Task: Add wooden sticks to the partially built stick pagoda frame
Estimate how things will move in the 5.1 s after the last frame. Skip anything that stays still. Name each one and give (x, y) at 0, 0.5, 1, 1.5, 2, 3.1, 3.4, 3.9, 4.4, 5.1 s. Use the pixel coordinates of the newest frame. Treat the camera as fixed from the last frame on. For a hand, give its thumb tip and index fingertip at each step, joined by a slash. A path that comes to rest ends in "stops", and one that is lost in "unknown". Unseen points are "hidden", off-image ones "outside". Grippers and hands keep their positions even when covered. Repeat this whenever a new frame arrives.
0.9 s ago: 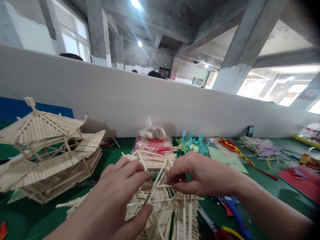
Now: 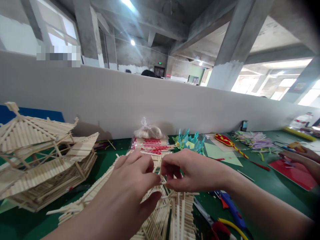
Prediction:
short wooden stick: (164, 186) (173, 183) (174, 183) (175, 183) (172, 182) (162, 184) (162, 184) (162, 184) (162, 184) (159, 185)
left hand: (155, 186)/(159, 189) (165, 179)/(161, 190) (162, 181)/(158, 194) (165, 180)/(161, 194) (163, 180)/(163, 192) (142, 191)/(151, 182) (140, 191)/(150, 184) stops
right hand: (172, 184)/(169, 182) (176, 166)/(174, 163) (186, 174)/(185, 174) (186, 176)/(183, 178) (173, 185)/(174, 190) (170, 183)/(173, 192) (170, 182)/(175, 192) (170, 182)/(175, 192) (170, 186)/(173, 191) (162, 185)/(168, 191)

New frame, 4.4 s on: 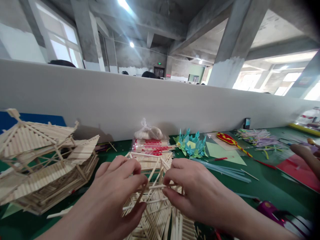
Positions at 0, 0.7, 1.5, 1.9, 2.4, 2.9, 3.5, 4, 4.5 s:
short wooden stick: (159, 187) (156, 187) (157, 187) (157, 186) (159, 186) (169, 184) stops
left hand: (137, 194)/(148, 189) (138, 194)/(147, 189) (137, 194)/(148, 188) (140, 193)/(149, 188) (149, 180)/(151, 192) (151, 181)/(153, 193) (153, 182)/(152, 195) (153, 182)/(153, 195) (152, 183)/(151, 197)
right hand: (168, 188)/(171, 193) (160, 188)/(166, 194) (160, 187)/(165, 192) (160, 187)/(165, 192) (161, 187)/(164, 192) (184, 163)/(179, 170) (183, 177)/(181, 184) stops

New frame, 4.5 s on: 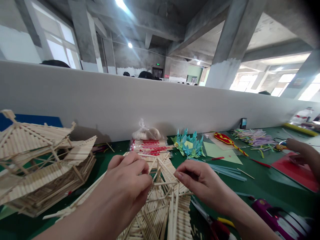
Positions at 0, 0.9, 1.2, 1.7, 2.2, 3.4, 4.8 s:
short wooden stick: (165, 183) (155, 185) (149, 186) (148, 186) (148, 186) (152, 186) (166, 183)
left hand: (148, 182)/(147, 196) (145, 184)/(148, 192) (131, 194)/(144, 186) (125, 203)/(138, 206) (126, 201)/(137, 208) (126, 203)/(138, 205) (155, 181)/(151, 195)
right hand: (177, 174)/(177, 183) (157, 190)/(160, 190) (154, 187)/(157, 190) (153, 186)/(156, 191) (152, 185)/(157, 192) (155, 186)/(155, 187) (178, 180)/(177, 186)

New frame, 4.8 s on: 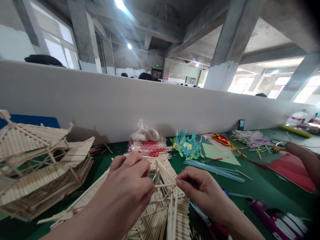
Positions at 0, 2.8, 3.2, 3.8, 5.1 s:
short wooden stick: (166, 185) (160, 186) stops
right hand: (178, 182)/(177, 188) (177, 186)/(174, 183) stops

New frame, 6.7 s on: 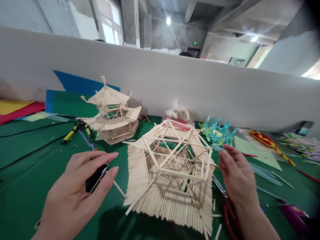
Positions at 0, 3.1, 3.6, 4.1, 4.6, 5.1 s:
thin wooden stick: (119, 189) (192, 156) (191, 157) (191, 158) (204, 173) (208, 179)
left hand: (110, 169)/(113, 156) (174, 134)/(183, 138) (176, 136)/(184, 144) (175, 138)/(183, 145) (186, 150)/(193, 155) (188, 150)/(191, 160)

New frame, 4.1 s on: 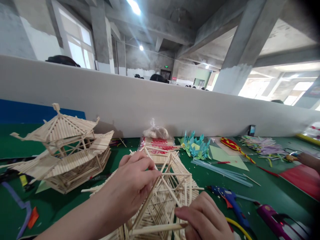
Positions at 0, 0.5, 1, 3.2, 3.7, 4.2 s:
thin wooden stick: (174, 197) (189, 218) (195, 224) (179, 204) (179, 204) (194, 226)
left hand: (153, 176)/(163, 181) (167, 189)/(175, 193) (168, 189)/(174, 200) (152, 170)/(157, 179) (153, 172)/(161, 178) (177, 204)/(181, 219)
right hand: (188, 214)/(176, 215) (191, 238)/(181, 200) outside/(198, 205) unknown

